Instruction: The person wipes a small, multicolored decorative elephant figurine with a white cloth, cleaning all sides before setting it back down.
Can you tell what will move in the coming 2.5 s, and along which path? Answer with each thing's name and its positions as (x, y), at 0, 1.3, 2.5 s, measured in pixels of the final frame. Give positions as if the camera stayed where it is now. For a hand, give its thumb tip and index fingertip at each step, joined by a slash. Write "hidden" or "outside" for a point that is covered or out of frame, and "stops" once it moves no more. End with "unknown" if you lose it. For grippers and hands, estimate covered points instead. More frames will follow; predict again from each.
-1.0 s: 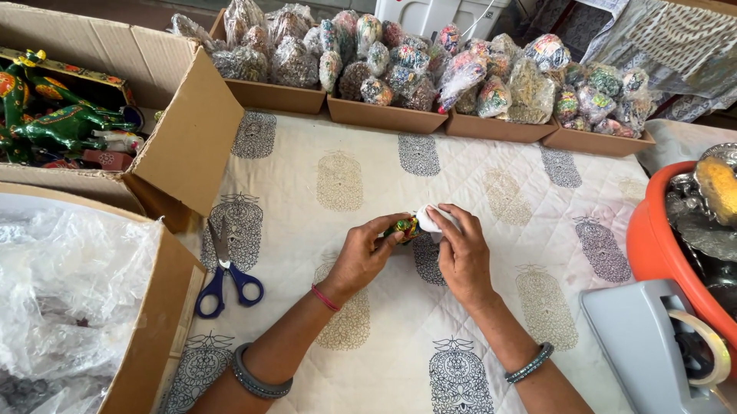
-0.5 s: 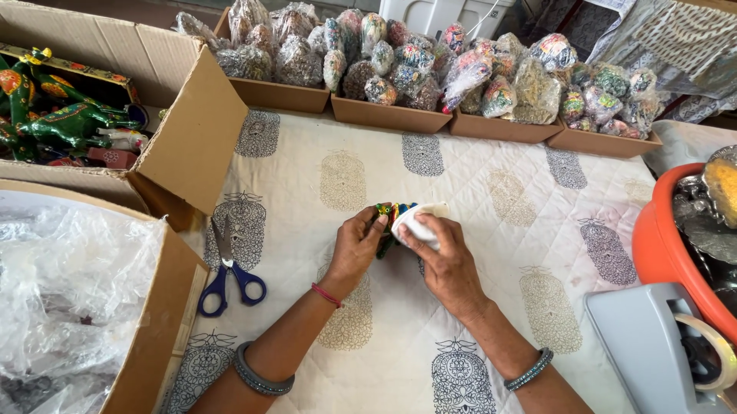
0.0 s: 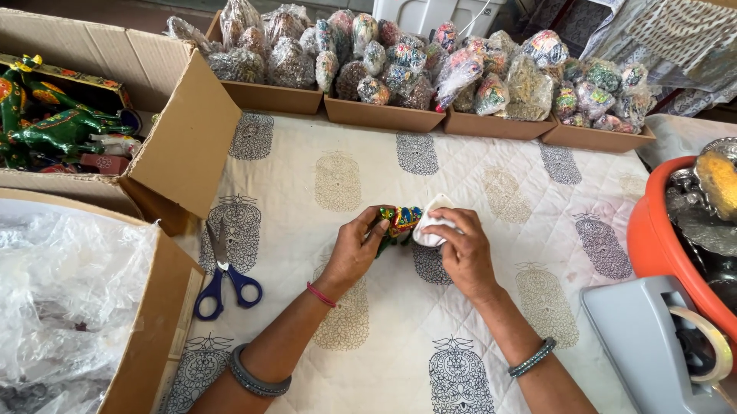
small multicolored elephant figurine: (398, 223) (414, 233) (396, 228)
left hand: (387, 219)/(394, 212) (398, 237)/(414, 212) (398, 238)/(395, 215)
right hand: (446, 237)/(424, 232) (464, 232)/(446, 215) (445, 236)/(423, 208)

